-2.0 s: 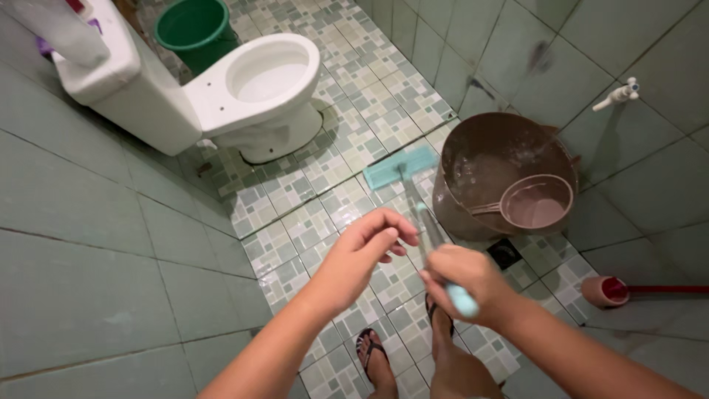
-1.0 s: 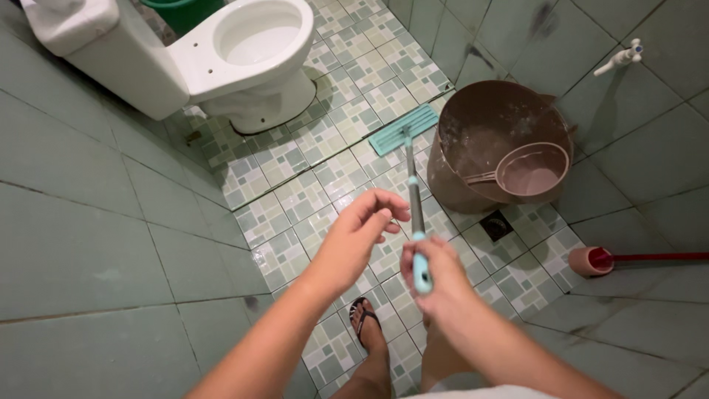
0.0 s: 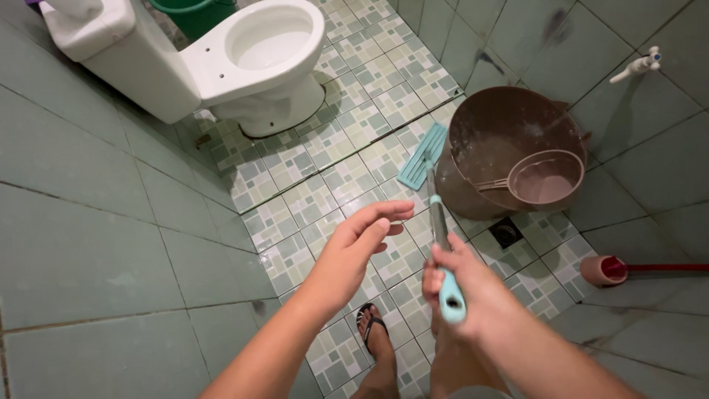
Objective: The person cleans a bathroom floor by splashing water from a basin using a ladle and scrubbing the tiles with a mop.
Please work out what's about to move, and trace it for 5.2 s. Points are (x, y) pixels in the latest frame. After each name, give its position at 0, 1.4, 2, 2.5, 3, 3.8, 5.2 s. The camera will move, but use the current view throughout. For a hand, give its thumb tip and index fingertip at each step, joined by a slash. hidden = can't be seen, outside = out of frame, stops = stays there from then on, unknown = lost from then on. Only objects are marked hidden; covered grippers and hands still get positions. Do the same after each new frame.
teal flat mop with grey pole: (435, 201) (428, 193) (444, 199) (439, 194) (429, 199) (421, 208) (343, 182)
left hand: (385, 223)/(409, 208) (388, 216)/(407, 200) (388, 221)/(410, 203) (392, 230)/(414, 210) (387, 226)/(412, 205) (405, 217)/(418, 185) (412, 241)/(405, 210)
right hand: (437, 250)/(453, 236) (472, 229)/(455, 251) (465, 258)/(466, 246) (457, 240)/(455, 240) (476, 225)/(470, 236) (474, 185)/(476, 192) (387, 163)/(397, 168)

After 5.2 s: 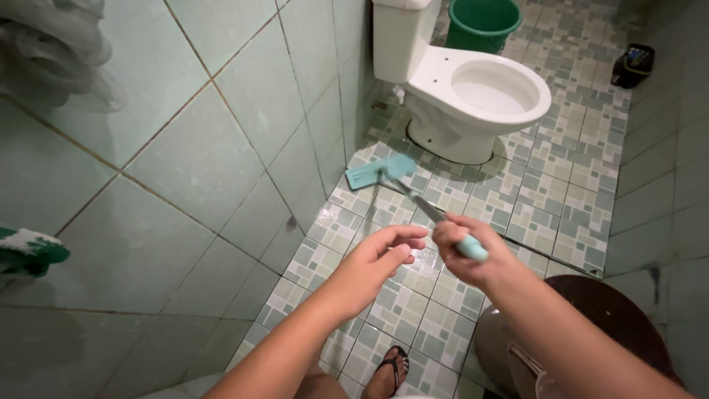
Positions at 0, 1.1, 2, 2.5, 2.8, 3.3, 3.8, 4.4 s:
teal flat mop with grey pole: (413, 195) (419, 211) (419, 271) (411, 268) (447, 297) (462, 303) (432, 282) (450, 275)
left hand: (406, 247)/(423, 233) (400, 231)/(417, 214) (400, 272)/(414, 247) (448, 323)/(452, 290) (441, 340)/(446, 308) (447, 327)/(450, 295) (454, 326)/(458, 292) (465, 334)/(470, 302)
right hand: (451, 215)/(453, 224) (485, 245)/(470, 234) (516, 300)/(527, 314) (503, 310)/(482, 303) (549, 316)/(524, 315) (573, 323)/(556, 327) (485, 302)/(471, 296) (523, 286)/(511, 289)

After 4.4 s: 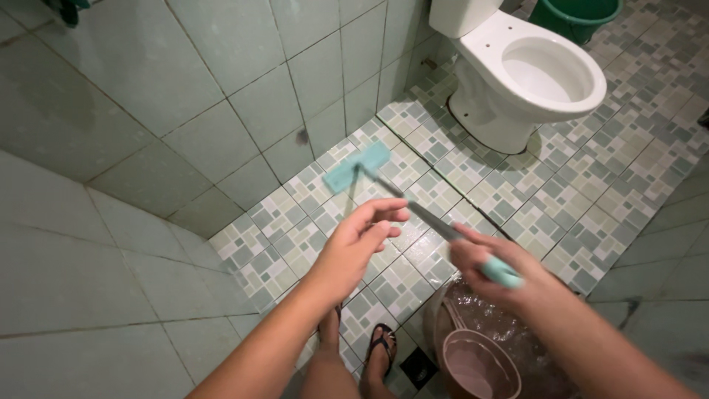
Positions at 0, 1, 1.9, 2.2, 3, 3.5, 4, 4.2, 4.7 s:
teal flat mop with grey pole: (410, 205) (430, 228) (382, 236) (373, 233) (436, 265) (427, 231) (424, 224) (428, 237) (409, 215)
left hand: (386, 226)/(404, 205) (389, 226)/(407, 207) (358, 219)/(376, 201) (354, 219)/(372, 200) (377, 217)/(400, 200) (406, 217)/(430, 200) (408, 218)/(433, 202) (405, 217)/(429, 202) (390, 217)/(411, 201)
right hand: (473, 234)/(461, 234) (515, 277)/(496, 277) (475, 272)/(453, 264) (457, 276)/(443, 278) (558, 313)/(551, 317) (490, 274)/(478, 283) (466, 250)/(469, 265) (505, 290)/(496, 293) (441, 235)/(430, 229)

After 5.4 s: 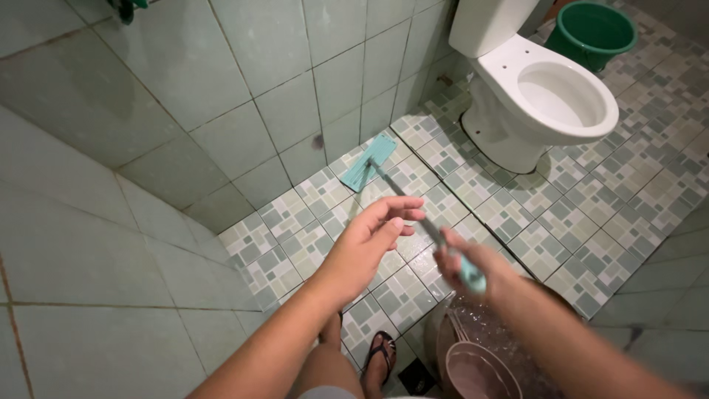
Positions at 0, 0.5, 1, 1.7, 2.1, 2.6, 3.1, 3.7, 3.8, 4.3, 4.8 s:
teal flat mop with grey pole: (399, 193) (434, 220) (468, 272) (446, 241) (400, 267) (367, 271) (381, 254) (436, 227) (441, 232) (450, 223) (486, 231)
left hand: (399, 222)/(420, 206) (409, 230)/(428, 213) (414, 238)/(434, 223) (418, 242)/(438, 228) (385, 244)/(403, 226) (369, 235)/(385, 216) (376, 234)/(391, 217) (430, 205)/(450, 193) (424, 204)/(445, 194) (449, 190)/(473, 186) (494, 194)/(521, 199)
right hand: (452, 235)/(440, 240) (489, 259)/(476, 251) (568, 325)/(551, 322) (517, 297)/(496, 280) (468, 333)/(447, 310) (443, 296)/(443, 305) (440, 268)/(445, 276) (481, 251)/(487, 262) (524, 285)/(530, 296) (509, 285)/(504, 288) (541, 287)/(543, 296)

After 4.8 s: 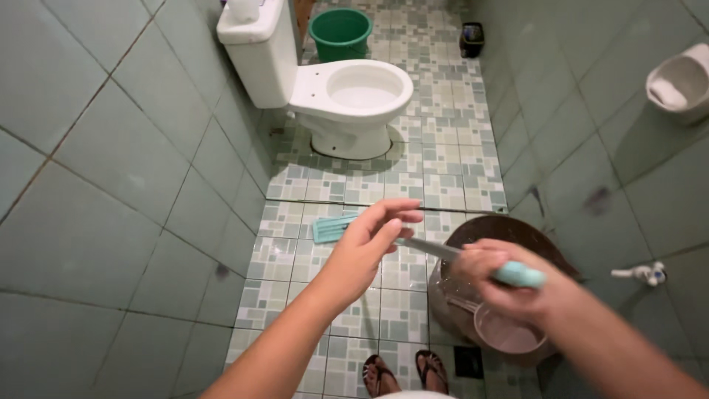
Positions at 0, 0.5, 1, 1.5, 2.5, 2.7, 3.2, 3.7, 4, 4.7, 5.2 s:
teal flat mop with grey pole: (408, 242) (462, 228) (477, 198) (523, 166) (528, 155) (513, 144) (504, 150) (467, 145) (472, 144) (471, 125) (462, 145)
left hand: (397, 224)/(415, 209) (429, 248)/(448, 235) (455, 218)/(471, 209) (495, 185)/(511, 179) (517, 121)/(531, 119) (513, 115)/(527, 112) (475, 106)/(491, 107) (467, 108)/(482, 108) (462, 112)/(479, 112) (450, 111)/(466, 111) (429, 120)/(444, 118)
right hand: (474, 248)/(481, 253) (529, 251)/(538, 261) (500, 216)/(507, 228) (587, 139)/(563, 138) (597, 176)/(600, 176) (542, 164)/(535, 170) (556, 175)/(550, 174) (488, 180)/(478, 181) (501, 177)/(489, 179) (525, 156)/(514, 146) (464, 194)/(469, 182)

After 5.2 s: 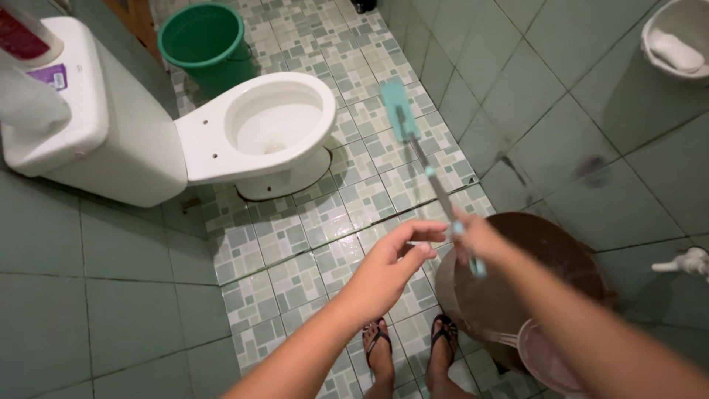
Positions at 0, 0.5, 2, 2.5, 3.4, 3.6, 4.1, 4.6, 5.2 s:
teal flat mop with grey pole: (430, 172) (404, 229) (362, 340) (324, 344) (227, 270) (237, 325) (200, 298) (219, 365) (276, 360)
left hand: (430, 248)/(445, 227) (433, 304)/(445, 279) outside outside outside outside outside outside outside
right hand: (459, 237)/(454, 212) (449, 283)/(446, 282) (436, 385)/(425, 379) (402, 379)/(401, 389) (277, 293)/(277, 303) (300, 361)/(303, 376) (263, 320)/(251, 318) (293, 389)/outside outside

